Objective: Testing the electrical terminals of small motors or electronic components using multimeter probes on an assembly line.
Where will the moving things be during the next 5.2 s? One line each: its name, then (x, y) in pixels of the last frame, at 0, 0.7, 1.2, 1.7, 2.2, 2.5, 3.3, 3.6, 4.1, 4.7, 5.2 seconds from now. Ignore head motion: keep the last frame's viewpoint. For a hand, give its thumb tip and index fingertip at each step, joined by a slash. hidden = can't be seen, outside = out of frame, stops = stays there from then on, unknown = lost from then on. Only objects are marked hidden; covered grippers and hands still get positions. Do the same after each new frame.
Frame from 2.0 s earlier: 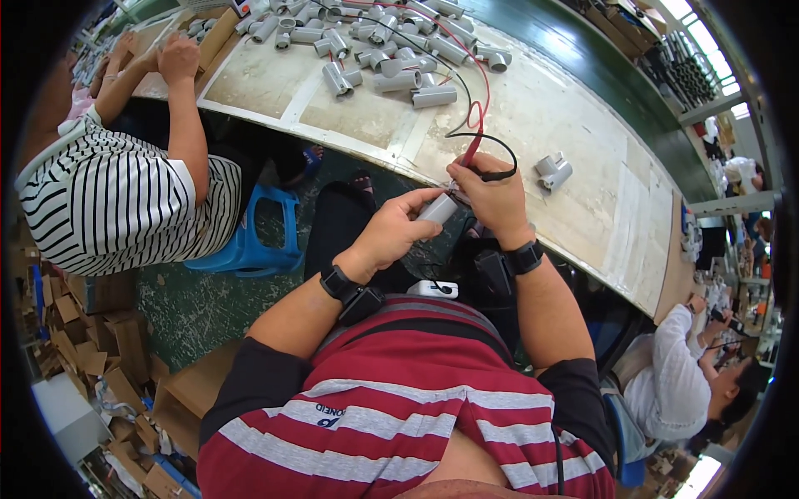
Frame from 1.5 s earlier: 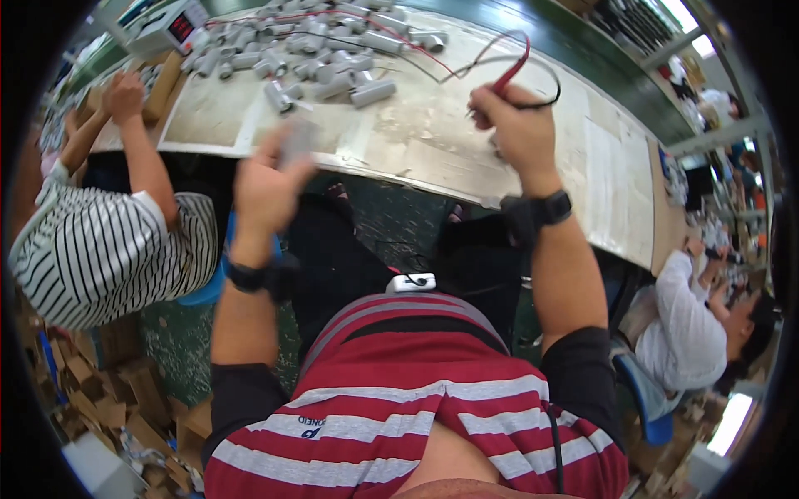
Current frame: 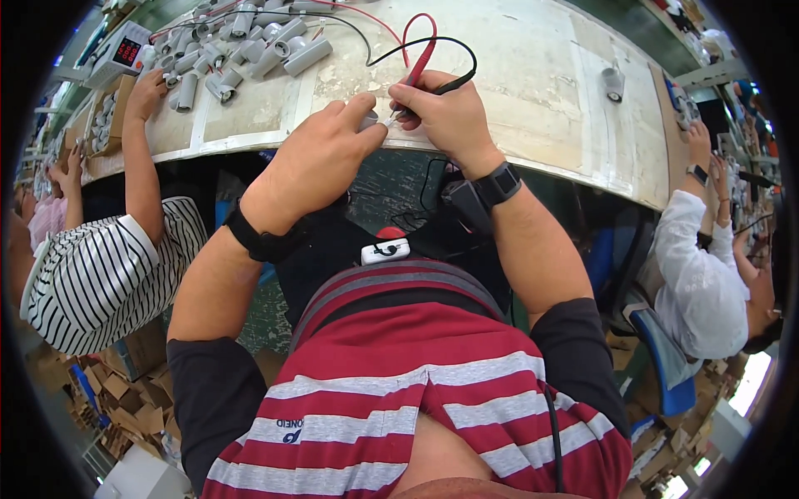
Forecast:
red and black test probes: (416, 85) (413, 81) (411, 81) (399, 90) (397, 87) (407, 92) (427, 85) (426, 81) (426, 82) (435, 89) (440, 87)
gray T-shaped component: (368, 121) (376, 111) (374, 110) (386, 114) (358, 111) (369, 116) (361, 123) (363, 120) (376, 134) (187, 52) hidden
left hand: (360, 147)/(369, 136) (356, 145)/(367, 136) (351, 146)/(368, 134) (357, 152)/(381, 124) (365, 128)/(342, 94) (377, 134)/(349, 88) (398, 141)/(375, 102) (397, 140)/(377, 102) (396, 139)/(387, 108) (209, 53)/(194, 59) (562, 46)/(567, 20)
right hand: (395, 87)/(395, 96) (389, 88)/(392, 96) (389, 92)/(392, 100) (383, 99)/(390, 102) (381, 98)/(391, 102) (388, 93)/(390, 96) (402, 88)/(405, 94) (400, 88)/(403, 95) (400, 88)/(403, 94) (419, 86)/(412, 92) (398, 94)/(397, 93)

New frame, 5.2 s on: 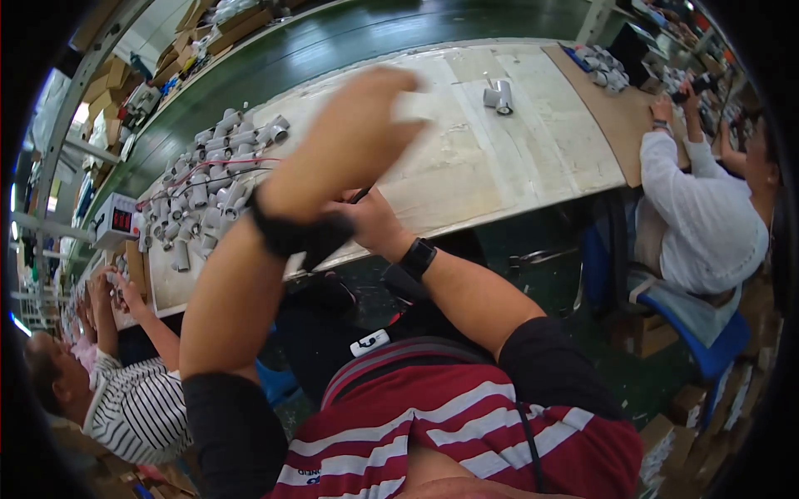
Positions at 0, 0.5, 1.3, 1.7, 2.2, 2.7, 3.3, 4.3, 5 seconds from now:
red and black test probes: (355, 197) (335, 205) (345, 193) (333, 195) (325, 201) (324, 201) (319, 205) (311, 205) (304, 194)
gray T-shaped component: (499, 97) (489, 84) (303, 256) (307, 256) (310, 256) (306, 250) (305, 252) (302, 251) (298, 239)
left hand: (410, 116)/(406, 87) (506, 111)/(495, 86) (313, 271)/(288, 239) (308, 264)/(291, 240) (311, 263)/(298, 237) (305, 257)/(293, 231) (304, 259)/(293, 233) (298, 258)/(287, 231) (299, 245)/(284, 218)
right hand: (324, 220)/(325, 217) (320, 207)/(320, 214) (334, 198)/(333, 201) (318, 198)/(319, 200) (312, 206)/(316, 208) (311, 212)/(315, 213) (310, 221)/(313, 218) (302, 223)/(309, 217) (300, 215)/(307, 205)

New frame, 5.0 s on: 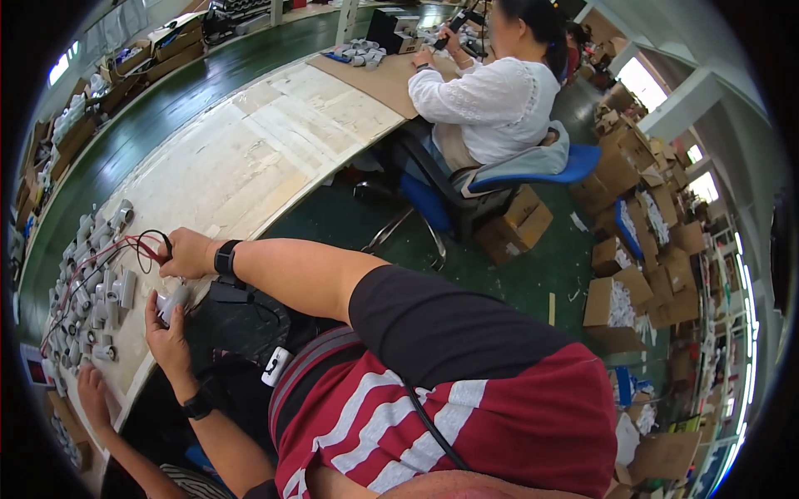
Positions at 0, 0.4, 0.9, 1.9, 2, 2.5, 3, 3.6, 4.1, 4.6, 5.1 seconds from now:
red and black test probes: (161, 257) (169, 246) (176, 242) (185, 230) (183, 231) (174, 234) (171, 247) (177, 241) (182, 236) (167, 245) (166, 250)
gray T-shaped component: (172, 303) (174, 289) (160, 281) hidden hidden hidden hidden hidden hidden hidden hidden
gray T-shaped component: hidden hidden hidden (264, 111) (264, 111) (264, 111) (263, 106) (187, 168) (165, 290) stops
left hand: (175, 306)/(154, 290) (181, 294)/(155, 285) (171, 277)/(149, 277) (91, 339)/(75, 362) (91, 337)/(73, 359) (273, 165)/(263, 141) (282, 121)/(271, 111) (192, 192)/(176, 158) (163, 297)/(152, 281) (154, 299)/(147, 282) (154, 300)/(147, 282)
right hand: (164, 276)/(167, 267) (168, 261)/(171, 257) (169, 256)/(174, 257) (177, 234)/(177, 239) (176, 234)/(176, 240) (158, 248)/(161, 250) (166, 260)/(170, 266) (170, 253)/(167, 246) (170, 246)/(174, 251) (158, 255)/(163, 259) (158, 261)/(165, 263)

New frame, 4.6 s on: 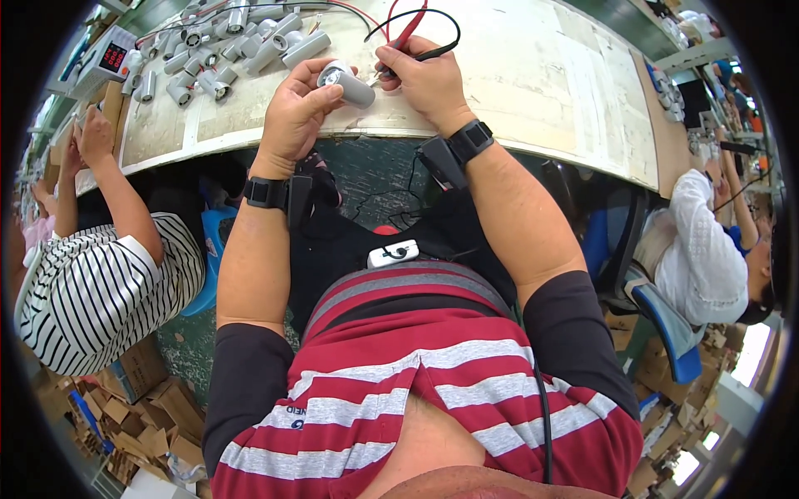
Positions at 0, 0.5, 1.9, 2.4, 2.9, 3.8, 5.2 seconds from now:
red and black test probes: (399, 51) (393, 55) (383, 46) (383, 44) (384, 42) (411, 47) (508, 73)
left hand: (335, 84)/(339, 61) (333, 86)/(338, 62) (328, 89)/(332, 59) (327, 89)/(331, 60) (326, 88)/(332, 59) (338, 96)/(326, 67) (194, 107)/(161, 71)
right hand: (381, 51)/(380, 58) (374, 55)/(377, 63) (371, 54)/(372, 58) (370, 51)/(372, 58) (371, 50)/(373, 58) (397, 40)/(391, 50) (489, 75)/(486, 82)

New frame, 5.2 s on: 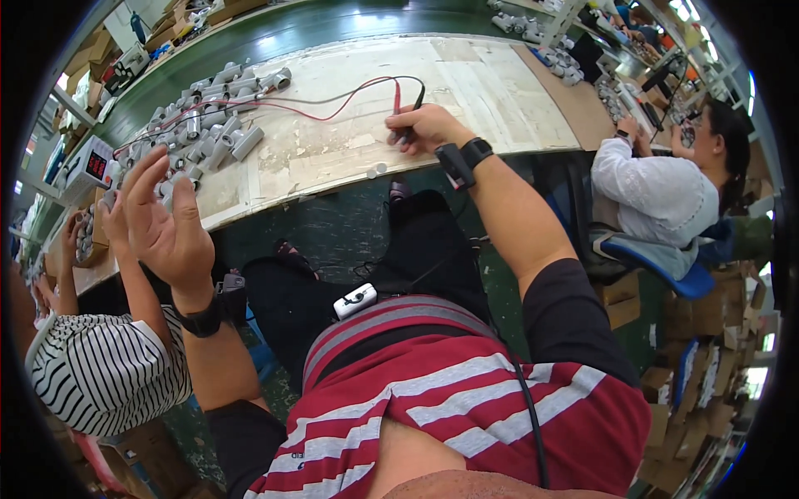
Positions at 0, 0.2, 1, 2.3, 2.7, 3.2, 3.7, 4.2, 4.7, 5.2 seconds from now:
red and black test probes: (404, 112) (428, 111) (430, 102) stops
gray T-shaped component: hidden hidden hidden hidden hidden hidden (371, 15) (371, 15) (352, 28) (377, 53)
left hand: (178, 183)/(156, 158) (161, 190)/(131, 160) unknown
right hand: (387, 120)/(388, 127) (420, 117)/(423, 121) unknown

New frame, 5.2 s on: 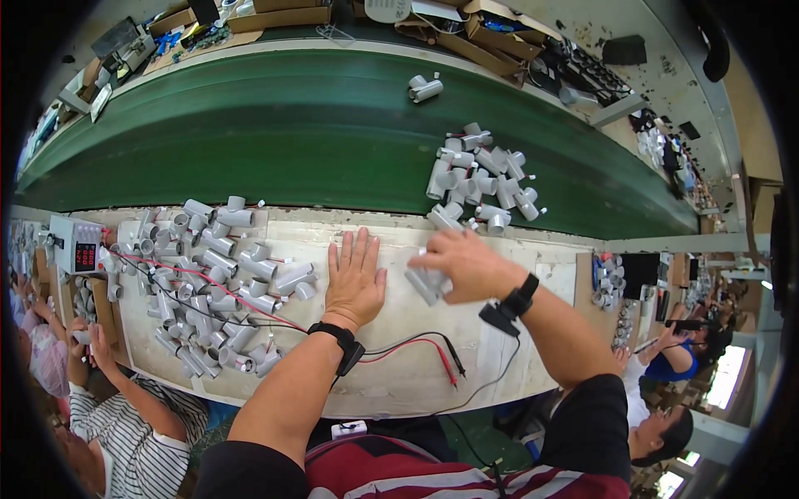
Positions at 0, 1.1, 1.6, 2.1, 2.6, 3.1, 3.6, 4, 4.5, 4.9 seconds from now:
gray T-shaped component: (427, 279) (394, 329) (394, 329) hidden hidden hidden hidden hidden hidden hidden
gray T-shaped component: (424, 89) (420, 123) (446, 180) hidden hidden hidden hidden hidden hidden hidden
gray T-shaped component: hidden hidden hidden (458, 188) (449, 200) (460, 254) (443, 259) hidden hidden hidden
small batch of gray components: (482, 178) (482, 178) (429, 224) (443, 304) (442, 307) (427, 331) stops
large pile of gray components: (212, 287) (212, 287) (212, 287) (212, 287) (212, 287) (212, 287) (201, 296) (191, 303) (177, 304) (161, 301)
left hand: (386, 275)/(375, 239) (366, 183)/(340, 156) (404, 198)/(404, 176) (412, 299)/(423, 278) (429, 269)/(434, 228) (393, 312)/(402, 289) (291, 306)/(292, 284) (293, 371)/(259, 350) (256, 364)/(208, 349) (233, 358)/(191, 344)
right hand: (449, 291)/(416, 264) (423, 135)/(428, 111) (450, 184)/(447, 161) (467, 267)/(467, 229) (458, 197)/(464, 195) (475, 254)/(477, 252) (458, 269)/(465, 244) (265, 239)/(265, 193) (186, 252)/(184, 227) (166, 263)/(163, 241)

